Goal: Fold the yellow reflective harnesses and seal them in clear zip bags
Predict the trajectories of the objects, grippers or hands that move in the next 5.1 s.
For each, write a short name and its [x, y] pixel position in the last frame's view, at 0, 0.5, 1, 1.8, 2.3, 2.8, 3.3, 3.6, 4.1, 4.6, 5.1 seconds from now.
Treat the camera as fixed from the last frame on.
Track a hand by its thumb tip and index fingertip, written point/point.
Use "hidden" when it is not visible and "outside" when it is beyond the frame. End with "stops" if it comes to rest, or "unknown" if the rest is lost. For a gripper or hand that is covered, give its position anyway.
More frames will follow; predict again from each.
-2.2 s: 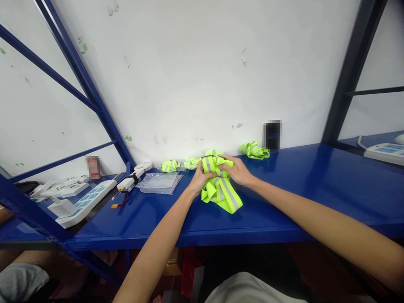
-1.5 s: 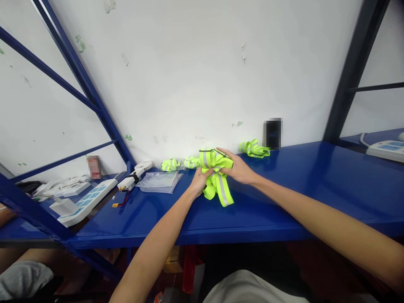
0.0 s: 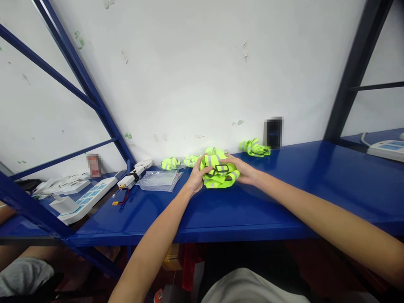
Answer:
yellow reflective harness: [219, 169] [219, 172] [219, 166] [220, 163] [228, 167] [224, 165] [219, 169] [218, 169] [221, 169] [225, 164] [222, 169]
left hand: [213, 167]/[208, 154] [211, 164]/[218, 162] [202, 156]/[215, 156] [214, 161]/[208, 156] [230, 187]/[215, 155] [220, 175]/[217, 161] [220, 173]/[214, 160] [218, 171]/[214, 162] [221, 169]/[216, 160] [180, 175]/[176, 173] [180, 176]/[177, 180]
right hand: [219, 161]/[215, 155] [218, 166]/[213, 161] [218, 161]/[218, 149] [218, 161]/[222, 150] [226, 159]/[231, 150] [222, 162]/[226, 152] [221, 167]/[218, 156] [216, 171]/[215, 157] [217, 162]/[220, 160] [228, 153]/[232, 154] [223, 157]/[231, 160]

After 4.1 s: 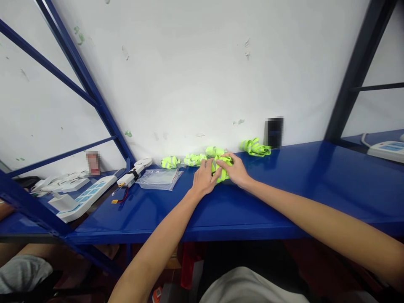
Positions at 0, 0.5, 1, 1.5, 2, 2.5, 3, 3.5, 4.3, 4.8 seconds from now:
clear zip bag: [160, 178] [159, 178] [160, 178] [170, 171] [190, 173] [193, 170] [194, 172] [196, 176] [200, 184] [199, 185]
left hand: [221, 168]/[216, 159] [180, 173]/[176, 172] [180, 175]/[177, 178] [183, 162]/[183, 166] [205, 169]/[203, 175] [208, 165]/[208, 170] [222, 182]/[212, 153] [228, 179]/[219, 154] [222, 186]/[208, 151] [222, 189]/[213, 167]
right hand: [218, 161]/[220, 159] [229, 152]/[233, 154] [223, 156]/[232, 159] [223, 157]/[220, 152] [221, 156]/[226, 159] [225, 153]/[229, 157] [225, 153]/[229, 156] [229, 151]/[233, 155] [221, 157]/[225, 160] [221, 160]/[225, 161]

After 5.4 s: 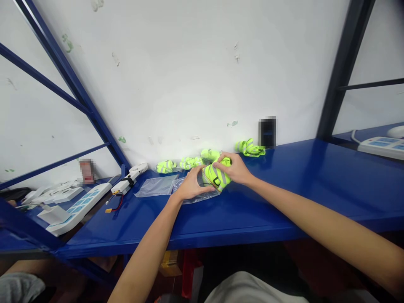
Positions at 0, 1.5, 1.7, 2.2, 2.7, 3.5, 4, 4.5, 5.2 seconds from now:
yellow reflective harness: [217, 174] [218, 169] [218, 168] [220, 165] [218, 167] [218, 170] [218, 169] [216, 175] [214, 172]
clear zip bag: [193, 189] [187, 177] [186, 175] [188, 176] stops
left hand: [215, 190]/[208, 167] [216, 190]/[208, 160] [215, 186]/[207, 159] [213, 180]/[207, 157] [217, 180]/[208, 158] [219, 185]/[209, 160] [221, 180]/[211, 161] [223, 187]/[215, 164] [217, 179]/[211, 163]
right hand: [215, 164]/[218, 166] [219, 156]/[223, 159] [220, 156]/[225, 157] [223, 154]/[223, 156] [221, 155]/[223, 158] [216, 158]/[221, 160] [219, 157]/[221, 161] [214, 162]/[218, 167] [210, 173]/[216, 166]

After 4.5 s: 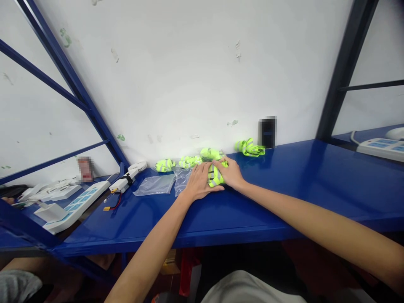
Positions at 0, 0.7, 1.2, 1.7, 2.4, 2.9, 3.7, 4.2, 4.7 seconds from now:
yellow reflective harness: [216, 174] [214, 171] [212, 170] [212, 170] [213, 170] [210, 171] [204, 172] [196, 175] [192, 175]
left hand: [223, 186]/[214, 163] [216, 178]/[210, 161] [215, 173]/[213, 161] [210, 179]/[205, 160] [215, 183]/[209, 161] [213, 183]/[206, 160] [209, 181]/[201, 161] [215, 183]/[212, 163] [202, 167]/[202, 161]
right hand: [214, 161]/[218, 166] [209, 172]/[216, 165] [206, 174]/[210, 167] [211, 169]/[215, 160] [210, 170]/[216, 161] [207, 171]/[207, 166] [211, 173]/[206, 162] [208, 176]/[203, 176] [205, 174]/[200, 169]

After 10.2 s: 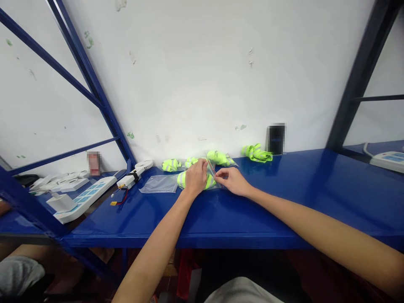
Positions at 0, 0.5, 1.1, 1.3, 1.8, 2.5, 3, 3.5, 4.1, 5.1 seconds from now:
yellow reflective harness: [196, 179] [194, 180] [198, 176] [201, 177] [202, 178] [197, 161] stops
clear zip bag: [199, 178] [197, 177] [200, 173] [203, 174] [204, 175] [197, 160] stops
yellow reflective harness: [258, 154] [258, 154] [258, 154] [258, 154] [258, 154] [258, 154] [254, 152] [244, 177] [208, 184] [225, 220]
left hand: [206, 164]/[207, 165] [201, 161]/[202, 163] [200, 158]/[203, 160] [201, 159]/[204, 161] [200, 160]/[203, 164] [187, 166]/[188, 160] [196, 170]/[199, 170] [213, 173]/[217, 173] [204, 170]/[206, 177] [211, 167]/[211, 174]
right hand: [214, 178]/[215, 181] [216, 181]/[216, 184] [214, 169]/[217, 175] [214, 170]/[216, 176] [214, 171]/[214, 176] [212, 137]/[214, 144] [252, 147]/[252, 144] [252, 181]/[249, 179] [222, 190]/[214, 177] [227, 170]/[221, 172]

